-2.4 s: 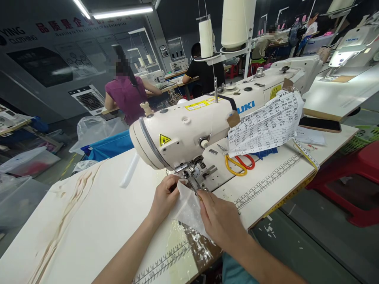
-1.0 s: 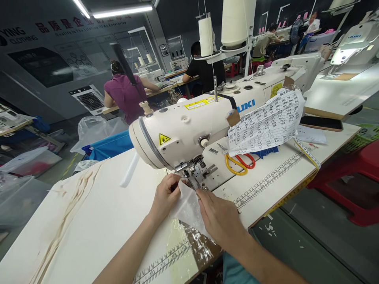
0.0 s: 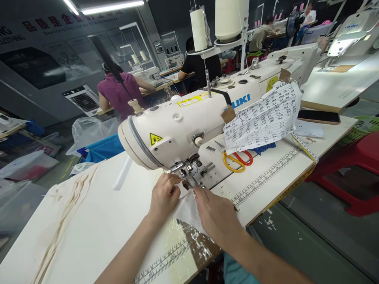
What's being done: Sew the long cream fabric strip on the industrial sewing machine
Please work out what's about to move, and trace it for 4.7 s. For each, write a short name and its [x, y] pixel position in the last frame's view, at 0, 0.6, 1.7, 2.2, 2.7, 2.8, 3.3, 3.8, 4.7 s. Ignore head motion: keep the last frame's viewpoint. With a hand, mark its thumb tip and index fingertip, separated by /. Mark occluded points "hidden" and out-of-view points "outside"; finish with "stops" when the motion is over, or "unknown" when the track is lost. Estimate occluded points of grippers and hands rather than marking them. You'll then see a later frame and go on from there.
sheer white fabric piece: [188, 209] [199, 234] [204, 231] [204, 227] [198, 220] [197, 218] [192, 211] [196, 213] [174, 184]
wooden-handled awl: [195, 194] [217, 239] [215, 228] [211, 221] [203, 212] [203, 211] [199, 204] [208, 215] [230, 203]
left hand: [174, 184]/[181, 184] [182, 193]/[190, 187] [189, 199]/[191, 183] [193, 206]/[194, 188] [189, 203]/[193, 187] [188, 201]/[191, 186] [184, 195]/[187, 182] [192, 203]/[194, 188] [194, 204]/[195, 189]
right hand: [201, 199]/[194, 189] [231, 245]/[216, 241] [225, 231]/[211, 219] [219, 225]/[206, 214] [213, 216]/[202, 209] [211, 214]/[200, 209] [208, 210]/[197, 204] [216, 223]/[204, 217] [226, 208]/[221, 204]

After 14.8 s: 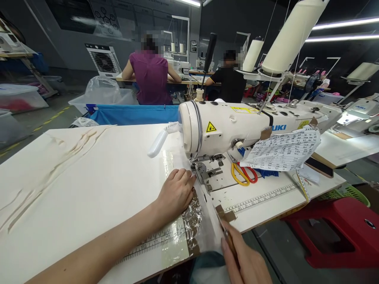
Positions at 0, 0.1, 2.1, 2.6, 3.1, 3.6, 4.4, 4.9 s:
sheer white fabric piece: [208, 229] [208, 227] [208, 223] [207, 216] [209, 223] [212, 229] [190, 208] [200, 195]
wooden-handled awl: [227, 235] [223, 220] hidden hidden [238, 273] [221, 265] [191, 250] [205, 189]
long cream fabric strip: [211, 208] [210, 207] [215, 216] stops
left hand: [190, 186]/[195, 178] [190, 187]/[195, 178] [193, 191]/[198, 181] [194, 192]/[198, 182] [191, 187]/[196, 177] [191, 186]/[196, 177] [188, 174]/[192, 175] [192, 175]/[193, 178]

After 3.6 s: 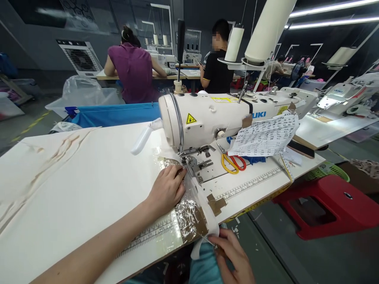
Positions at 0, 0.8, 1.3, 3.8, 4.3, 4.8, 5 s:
sheer white fabric piece: [204, 217] [181, 200] [191, 187] [202, 208] [200, 227] [200, 226] [199, 222]
wooden-handled awl: [215, 247] [180, 236] [196, 181] hidden hidden hidden [214, 211]
long cream fabric strip: [208, 211] [208, 211] [208, 211] [208, 211] [208, 211] [201, 194] [199, 189]
left hand: [183, 180]/[187, 170] [179, 169]/[184, 169] [182, 168]/[184, 171] [178, 183]/[189, 173] [173, 180]/[187, 171] [176, 174]/[188, 170] [177, 175]/[190, 172]
right hand: [220, 246]/[207, 241] [195, 233]/[177, 230] [201, 191]/[196, 181] unknown

